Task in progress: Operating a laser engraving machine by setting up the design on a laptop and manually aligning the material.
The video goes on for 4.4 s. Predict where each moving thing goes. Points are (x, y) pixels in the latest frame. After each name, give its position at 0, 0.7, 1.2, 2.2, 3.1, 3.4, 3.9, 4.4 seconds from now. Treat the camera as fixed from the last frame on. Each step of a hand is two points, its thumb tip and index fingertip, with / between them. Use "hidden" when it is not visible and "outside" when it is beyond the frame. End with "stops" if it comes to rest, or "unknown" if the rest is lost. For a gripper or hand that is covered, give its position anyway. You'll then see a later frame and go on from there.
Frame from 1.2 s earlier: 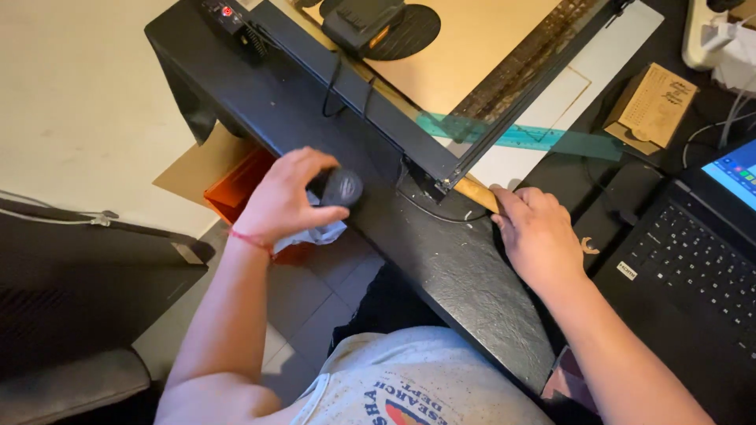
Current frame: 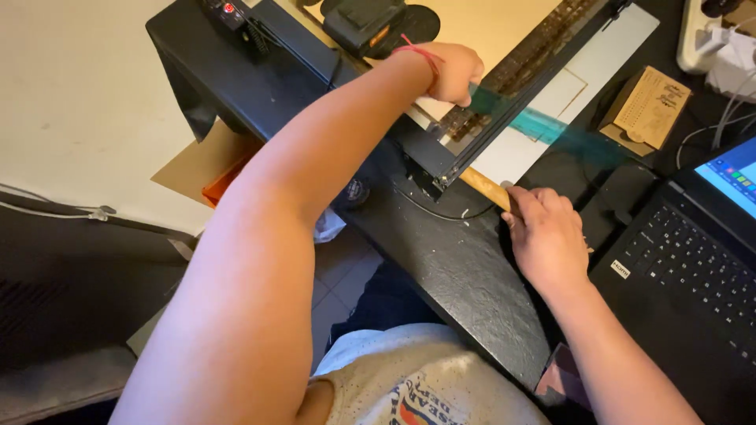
teal plastic ruler: (546, 128) (508, 77) (496, 33) (492, 37) (483, 49) (487, 54) stops
hammer with red and wood handle: (490, 190) (487, 178) (486, 177) (496, 169) stops
left hand: (461, 102)/(466, 88) (446, 76)/(443, 68) (421, 54)/(414, 51) (421, 60)/(411, 59) (432, 73)/(430, 67) (432, 76)/(427, 75) stops
right hand: (508, 214)/(509, 186) (498, 203)/(505, 175) (503, 206)/(505, 171) (513, 204)/(522, 167) stops

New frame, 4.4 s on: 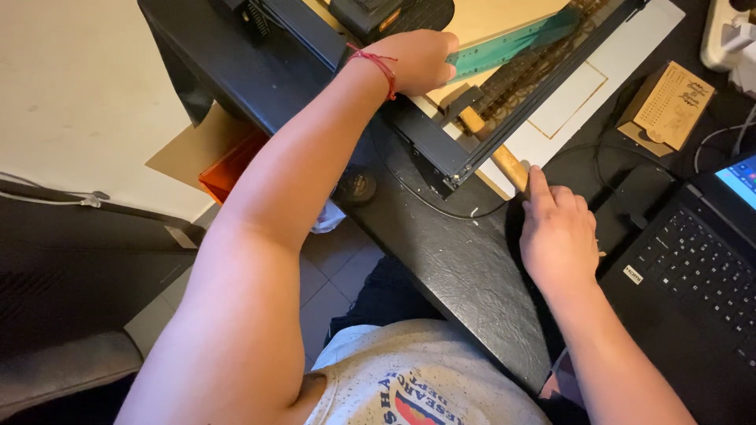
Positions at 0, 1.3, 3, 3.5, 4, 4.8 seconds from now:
teal plastic ruler: (506, 47) (463, 284) (477, 266) stops
hammer with red and wood handle: (509, 165) (523, 177) stops
black device with orange accent: (370, 14) hidden hidden hidden outside outside
left hand: (445, 69)/(439, 67) (397, 249)/(395, 250) unknown
right hand: (528, 207)/(536, 170) (623, 365)/(633, 347) unknown

